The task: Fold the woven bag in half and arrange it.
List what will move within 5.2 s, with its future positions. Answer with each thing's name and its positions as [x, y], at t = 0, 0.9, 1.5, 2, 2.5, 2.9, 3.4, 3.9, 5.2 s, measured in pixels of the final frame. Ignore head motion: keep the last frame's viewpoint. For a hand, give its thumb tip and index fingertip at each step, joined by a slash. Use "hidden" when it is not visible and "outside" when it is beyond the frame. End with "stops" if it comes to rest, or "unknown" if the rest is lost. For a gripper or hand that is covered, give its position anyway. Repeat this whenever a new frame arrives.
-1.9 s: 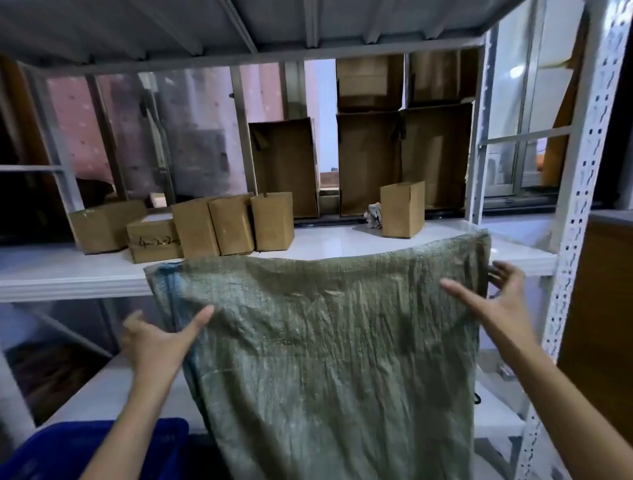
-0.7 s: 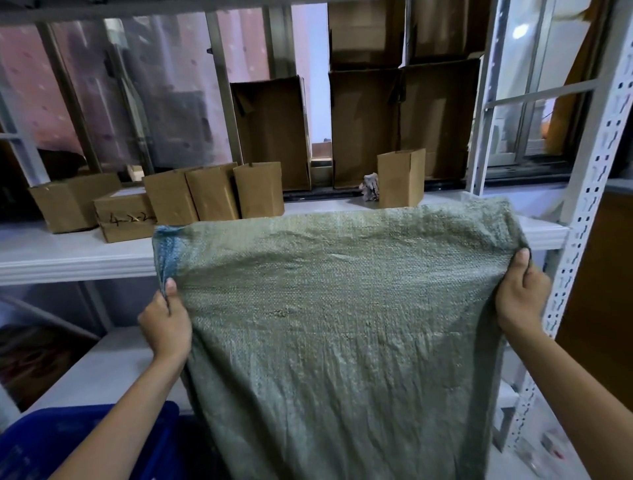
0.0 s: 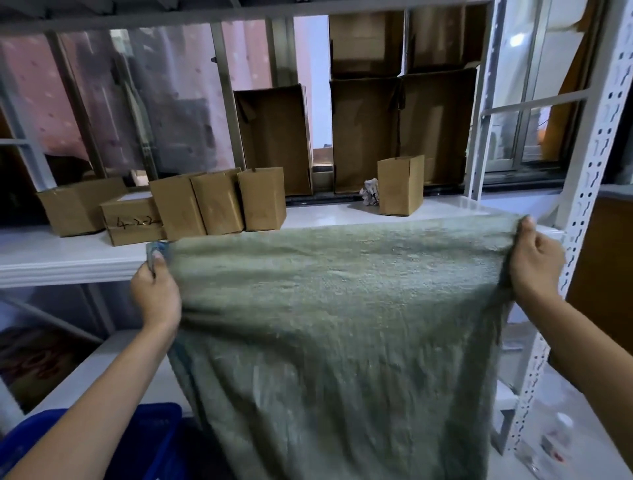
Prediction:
left hand: [154, 254]/[171, 273] [161, 233]/[163, 261] [137, 230]/[148, 254] [158, 231]/[164, 241] [144, 232]/[164, 251] [171, 229]/[173, 253] [177, 256]/[176, 264] [181, 244]/[192, 245] [216, 242]/[229, 239]
right hand: [529, 213]/[520, 255] [536, 205]/[538, 241] [545, 205]/[548, 235] [531, 205]/[540, 223] [539, 208]/[544, 231] [525, 195]/[504, 218] [516, 235]/[508, 247] [507, 224]/[489, 227] [489, 220]/[469, 239]

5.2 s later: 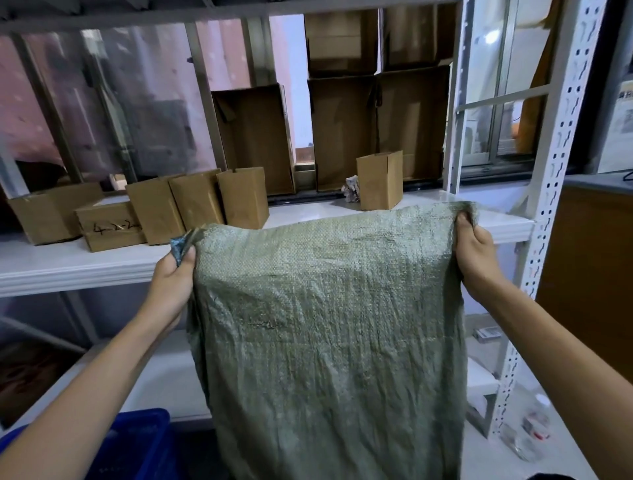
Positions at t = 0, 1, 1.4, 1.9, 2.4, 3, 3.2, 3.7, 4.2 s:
green woven bag: [331, 341] [337, 341] [334, 343] [333, 345] [336, 345] [334, 350] [333, 354] [332, 357] [332, 361]
left hand: [193, 244]/[206, 239] [233, 256]/[237, 244] [235, 259]/[236, 252] [251, 249]/[250, 242] [256, 247]/[262, 251] [302, 259]/[290, 255] [297, 261]/[295, 249] [311, 247]/[313, 250] [320, 248]/[325, 253]
right hand: [459, 212]/[441, 230] [434, 224]/[422, 228] [418, 223]/[403, 229] [383, 243]/[388, 245] [394, 227]/[384, 246] [352, 242]/[350, 246] [348, 245]/[353, 257] [343, 246]/[327, 243] [325, 248]/[321, 248]

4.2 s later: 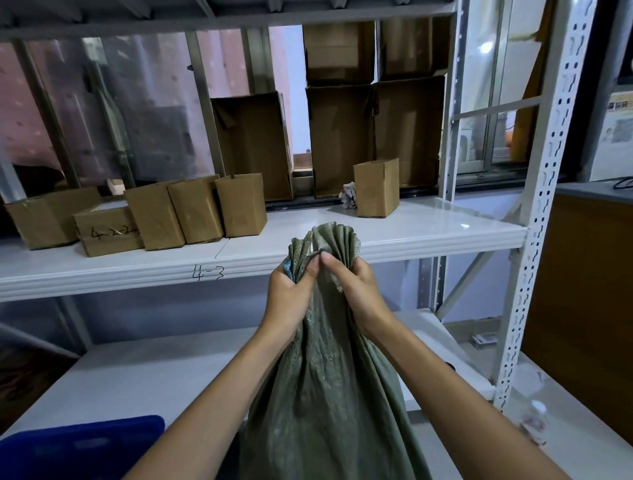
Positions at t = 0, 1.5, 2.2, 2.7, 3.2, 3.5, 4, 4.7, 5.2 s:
green woven bag: [329, 366] [324, 395] [315, 398] [313, 403] [309, 408] [313, 401] [313, 404] [307, 410] [313, 406]
left hand: [318, 254]/[322, 259] [306, 293]/[325, 296] [327, 305]/[309, 291] [323, 287]/[316, 307] [339, 278]/[330, 310] [334, 277]/[312, 302] [333, 266]/[319, 289] [335, 334]/[324, 312] [322, 299]/[331, 317]
right hand: [323, 254]/[319, 254] [274, 282]/[276, 279] [287, 360]/[291, 308] [288, 332]/[288, 317] [298, 324]/[293, 323] [284, 338]/[281, 333] [288, 326]/[299, 334] [291, 324]/[286, 321] [293, 337]/[287, 313]

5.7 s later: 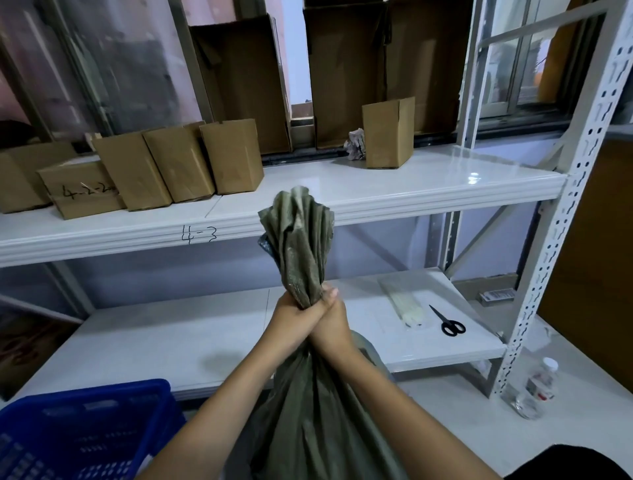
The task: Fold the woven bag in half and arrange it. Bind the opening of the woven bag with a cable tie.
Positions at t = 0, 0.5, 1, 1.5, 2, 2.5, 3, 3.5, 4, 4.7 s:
green woven bag: [315, 386] [328, 382] [335, 387] [336, 363] [340, 335] [337, 360] [305, 383] [306, 387] [319, 385] [323, 383]
white cable tie: hidden hidden hidden hidden hidden hidden [350, 291] [324, 317] [325, 306] [324, 313]
left hand: [338, 291]/[334, 287] [325, 272]/[323, 303] [332, 271]/[306, 296] [327, 265]/[308, 294] [320, 266]/[308, 299] [323, 274]/[310, 309] [320, 294]/[297, 328] [316, 300]/[327, 311] [320, 295]/[335, 308] [328, 335]/[328, 320]
right hand: [302, 291]/[287, 294] [331, 325]/[327, 314] [396, 357]/[400, 366] [388, 335]/[386, 338] [394, 331]/[392, 330] [382, 313]/[380, 318] [387, 312]/[376, 311] [358, 321]/[347, 326] [348, 311]/[339, 303] [349, 304]/[338, 310]

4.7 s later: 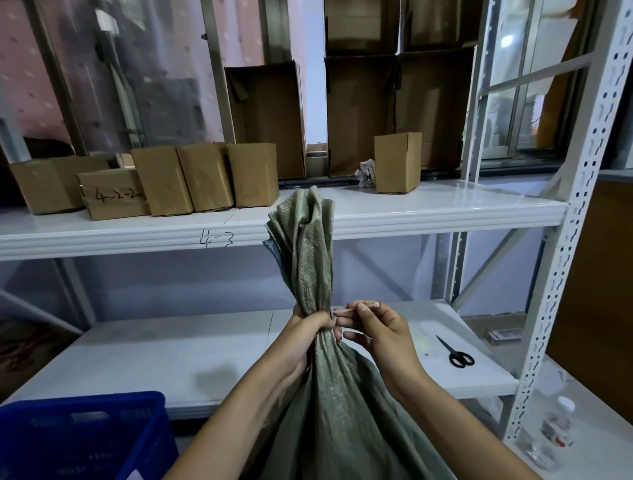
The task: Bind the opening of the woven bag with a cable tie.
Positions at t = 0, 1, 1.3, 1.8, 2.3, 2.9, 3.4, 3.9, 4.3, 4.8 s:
green woven bag: [331, 381] [337, 383] [337, 385] [336, 388] [340, 396] [345, 397] [346, 400] [351, 403] stops
white cable tie: [334, 312] [337, 305] [290, 304] [301, 303] [309, 300] [332, 299] [333, 307] [343, 324] [341, 321] [351, 321]
left hand: [338, 330]/[337, 320] [334, 307]/[335, 306] [327, 307]/[329, 305] [342, 319]/[348, 314] [330, 331]/[347, 331] [319, 311]/[317, 305] [319, 308]/[321, 313] [326, 346]/[326, 350] [318, 318]/[333, 326] [327, 332]/[339, 329]
right hand: [359, 305]/[349, 309] [356, 300]/[348, 305] [340, 315]/[334, 304] [330, 325]/[325, 318] [323, 331]/[315, 327] [339, 316]/[334, 317] [339, 319]/[336, 322] [353, 329]/[352, 332] [346, 324]/[344, 329] [355, 319]/[361, 330]

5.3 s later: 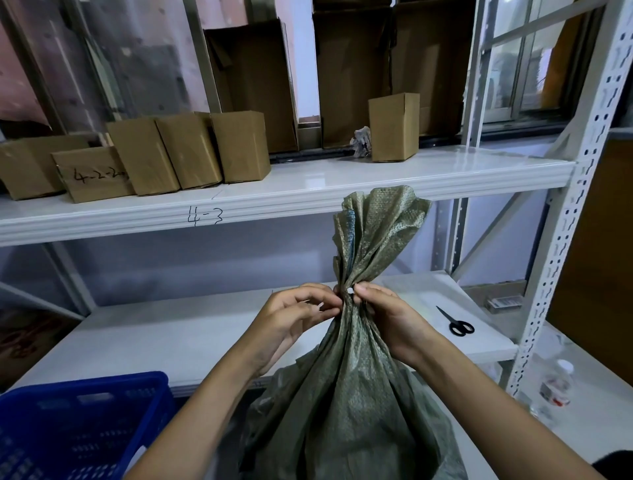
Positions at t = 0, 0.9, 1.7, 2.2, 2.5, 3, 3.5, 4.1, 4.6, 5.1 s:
white cable tie: [348, 292] [343, 297] [343, 297] [340, 299] [340, 298] [335, 304] [334, 296] [338, 293] [334, 302] [342, 315]
left hand: [322, 312]/[340, 307] [338, 307]/[339, 312] [335, 305]/[334, 313] [332, 306]/[334, 314] [333, 306]/[335, 311] [336, 307]/[336, 311] [331, 300]/[326, 289] [330, 297]/[327, 294] [334, 305]/[337, 301] [323, 308]/[320, 304]
right hand: [354, 291]/[354, 302] [341, 296]/[350, 307] [344, 297]/[347, 309] [339, 298]/[343, 310] [339, 297]/[341, 308] [334, 303]/[333, 313] [337, 295]/[338, 302] [345, 285]/[345, 286] [333, 304]/[343, 318] [368, 316]/[383, 336]

